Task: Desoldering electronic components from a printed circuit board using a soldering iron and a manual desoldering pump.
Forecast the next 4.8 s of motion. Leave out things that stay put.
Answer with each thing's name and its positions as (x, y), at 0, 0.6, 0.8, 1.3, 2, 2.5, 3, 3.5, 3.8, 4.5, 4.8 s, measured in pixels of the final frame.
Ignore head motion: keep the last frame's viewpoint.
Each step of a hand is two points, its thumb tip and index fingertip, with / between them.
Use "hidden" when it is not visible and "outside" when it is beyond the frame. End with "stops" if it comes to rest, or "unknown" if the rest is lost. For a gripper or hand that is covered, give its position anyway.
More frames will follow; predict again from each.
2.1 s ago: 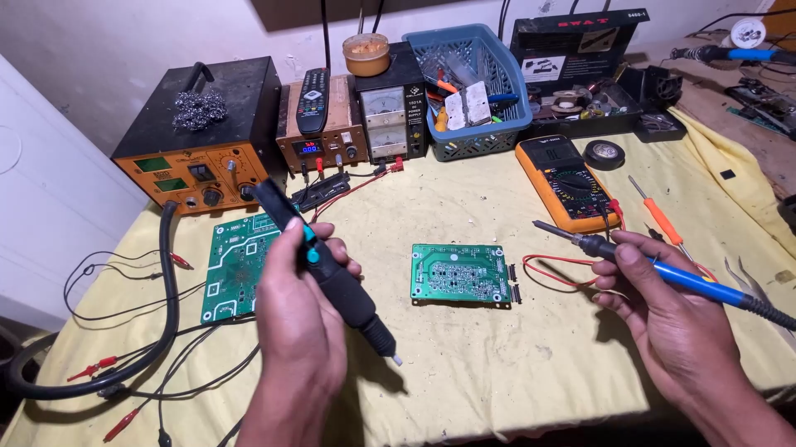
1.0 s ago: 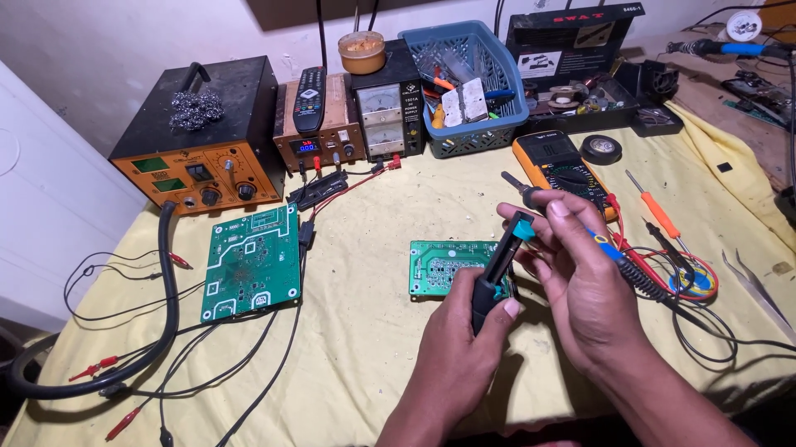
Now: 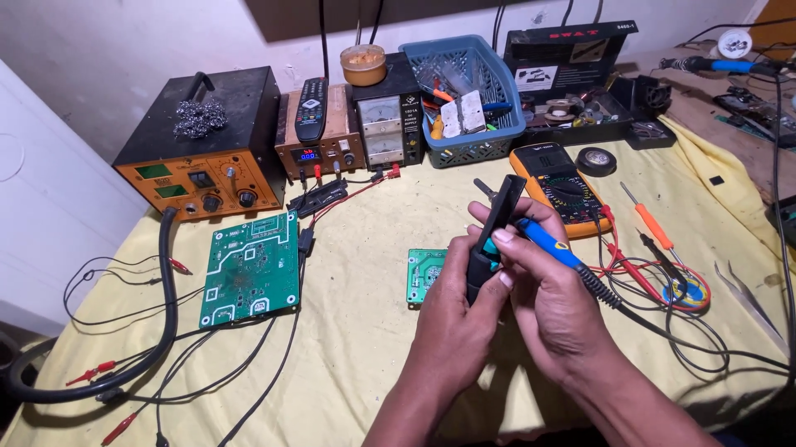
black and teal desoldering pump: (484, 258) (465, 253) (470, 253) (465, 250) (367, 211) (312, 223) (371, 317) (388, 309) (386, 308) stops
blue soldering iron: (542, 241) (570, 208) (552, 214) (524, 224) (613, 229) (644, 247) (626, 271) (594, 296) (597, 297) (559, 289) (555, 286)
small green circuit board: (430, 273) (430, 273) (430, 273) (430, 273) (430, 273) (430, 273) (430, 273) (430, 273) (451, 277) stops
left hand: (504, 273)/(500, 248) (495, 261)/(485, 246) (500, 260)/(497, 246) (494, 250)/(489, 235) (341, 175)/(358, 176) (264, 173)/(299, 184) (408, 293)/(394, 305) (416, 298)/(415, 312) (412, 299)/(413, 305) (411, 294)/(410, 300) (411, 295)/(410, 298)
right hand: (499, 238)/(511, 208) (524, 167)/(516, 169) (504, 191)/(506, 184) (478, 219)/(488, 200) (573, 201)/(570, 197) (609, 218)/(590, 205) (599, 244)/(571, 234) (540, 280)/(537, 269) (546, 281)/(546, 273) (512, 283)/(511, 274) (508, 282)/(506, 276)

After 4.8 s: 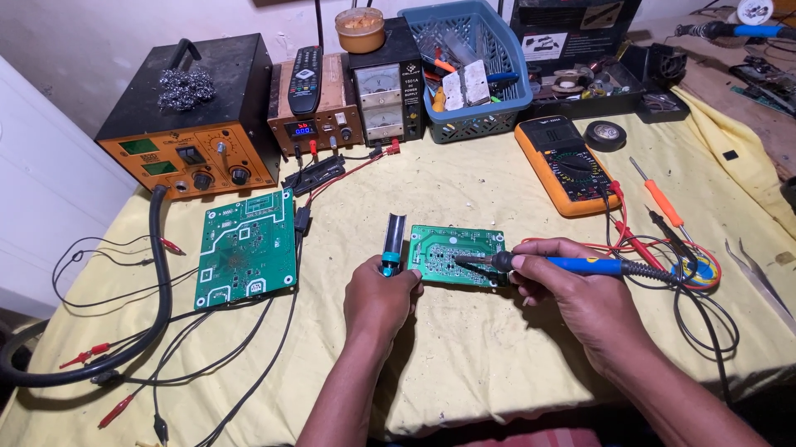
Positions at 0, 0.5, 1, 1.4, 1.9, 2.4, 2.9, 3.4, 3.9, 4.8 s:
black and teal desoldering pump: (387, 283) (387, 284) (387, 282) (389, 281) (388, 281) (388, 280) (388, 280) (386, 280) (362, 186) (383, 211)
left hand: (413, 274)/(412, 278) (412, 272)/(412, 277) (412, 273)/(414, 277) (412, 274)/(415, 276) (411, 276)/(416, 275) (412, 275)/(417, 272) (412, 276)/(416, 272) (415, 269)/(412, 272) (365, 165)/(350, 157) (385, 192)/(375, 185)

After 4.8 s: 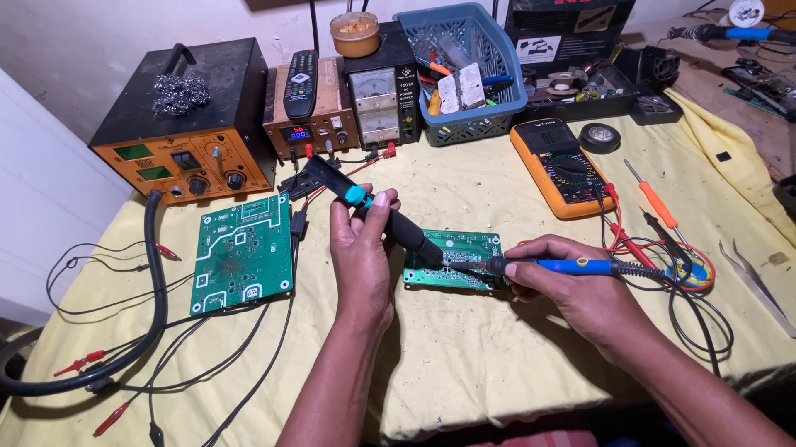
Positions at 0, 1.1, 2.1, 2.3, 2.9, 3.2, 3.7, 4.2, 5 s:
black and teal desoldering pump: (379, 215) (301, 274) (301, 275) (296, 285) (356, 319) (375, 320) (384, 320) stops
blue soldering iron: (555, 266) (652, 257) (657, 270) (657, 271) (645, 272) (628, 271) (566, 270) (548, 266) (553, 264)
left hand: (382, 196)/(371, 189) (230, 210)/(290, 234) (203, 216)/(278, 229) (223, 220)/(282, 242) (391, 260)/(382, 261) (407, 273)/(394, 279) (409, 282)/(409, 280) stops
right hand: (509, 270)/(505, 261) (597, 243)/(592, 230) (606, 255)/(598, 243) (608, 255)/(600, 242) (596, 258)/(589, 245) (578, 261)/(572, 251) (516, 265)/(524, 264) (499, 264)/(508, 266) (504, 261)/(513, 264)

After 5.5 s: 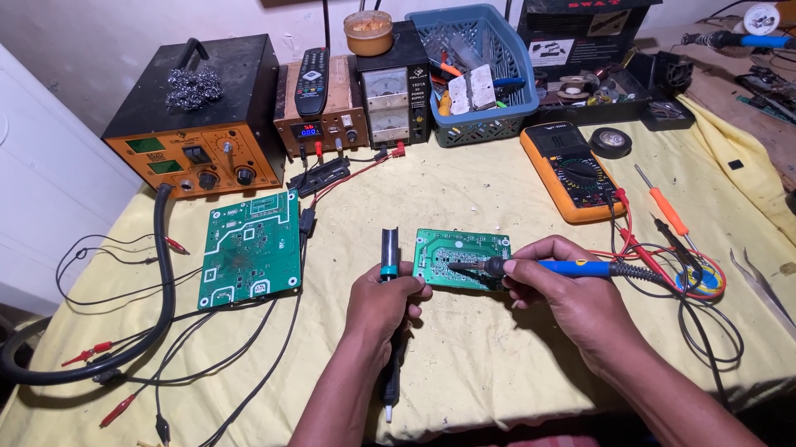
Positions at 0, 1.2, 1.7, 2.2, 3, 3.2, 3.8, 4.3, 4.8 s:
black and teal desoldering pump: (392, 320) (392, 317) (392, 317) (358, 222) (371, 211) (374, 213) (393, 206) (312, 253) (285, 233)
blue soldering iron: (556, 268) (548, 267) (550, 266) (551, 265) (553, 266) (553, 267) (554, 268) (655, 257) (659, 271)
left hand: (417, 283)/(411, 269) (416, 288)/(409, 273) (418, 287)/(418, 276) (343, 192)/(346, 197) (367, 189)/(355, 187) (371, 191)/(360, 189) (396, 186)/(384, 185) (240, 184)/(311, 213) (257, 202)/(259, 191)
right hand: (507, 264)/(516, 267) (501, 271)/(504, 268) (505, 273)/(504, 260) (507, 272)/(507, 258) (505, 273)/(507, 259) (505, 275)/(506, 260) (506, 274)/(509, 259) (602, 247)/(604, 239) (607, 258)/(610, 250)

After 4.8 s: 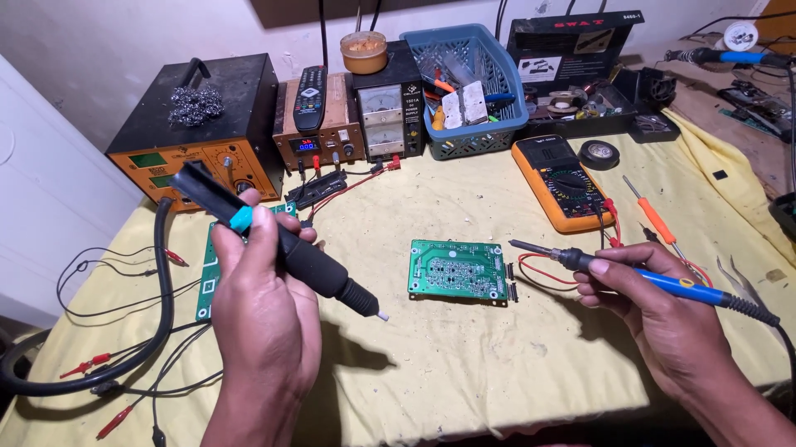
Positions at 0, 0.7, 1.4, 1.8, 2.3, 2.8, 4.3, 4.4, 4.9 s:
black and teal desoldering pump: (281, 243) (297, 296) (383, 322) (381, 312) (401, 294) (421, 318) (405, 321) stops
blue soldering iron: (644, 278) (642, 281) (609, 295) (612, 292) (612, 291) (581, 287) (558, 285) (558, 284) (557, 276)
left hand: (254, 214)/(257, 203) (268, 246)/(282, 239) (417, 289)/(412, 299) (406, 288)/(407, 285) (430, 266)/(424, 267) (456, 304)/(445, 296) (434, 299)/(434, 278) (434, 299)/(434, 279) (437, 300)/(432, 285)
right hand: (595, 265)/(597, 258) (595, 270)/(595, 263) (556, 288)/(567, 288) (562, 282)/(573, 283) (561, 283)/(571, 284) (532, 281)/(539, 283) (511, 283)/(519, 283) (511, 283)/(521, 282) (511, 276)/(519, 276)

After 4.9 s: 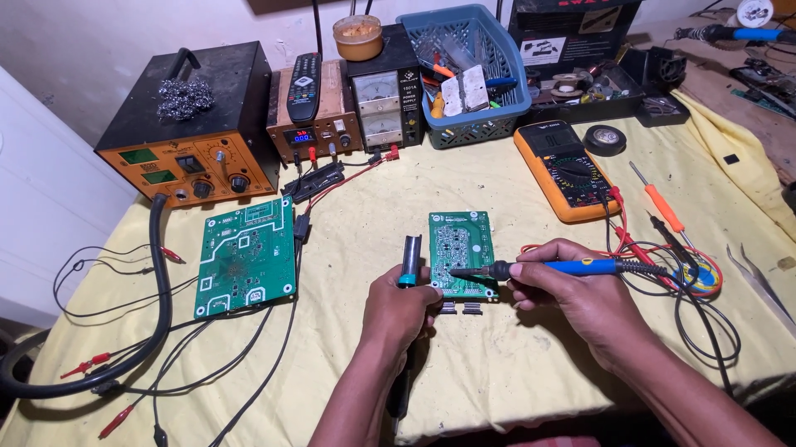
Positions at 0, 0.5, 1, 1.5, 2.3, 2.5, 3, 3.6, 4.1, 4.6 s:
black and teal desoldering pump: (404, 315) (405, 314) (404, 316) (404, 316) (402, 318) (383, 306) (330, 214) (363, 223) (375, 225) (384, 225)
blue soldering iron: (560, 268) (558, 276) (561, 284) (555, 283) stops
left hand: (436, 294)/(431, 278) (436, 294)/(431, 280) (434, 294)/(431, 275) (434, 297)/(431, 281) (432, 295)/(434, 282) (409, 266)/(402, 262) (313, 183)/(305, 182) (351, 200)/(326, 201) (369, 203)/(343, 203) (385, 204)/(359, 201)
right hand: (512, 269)/(521, 268) (512, 279)/(515, 273) (514, 281)/(521, 277) (509, 288)/(512, 270) (510, 287)/(509, 268) (509, 287)/(509, 267) (508, 290)/(505, 270) (507, 284)/(508, 266) stops

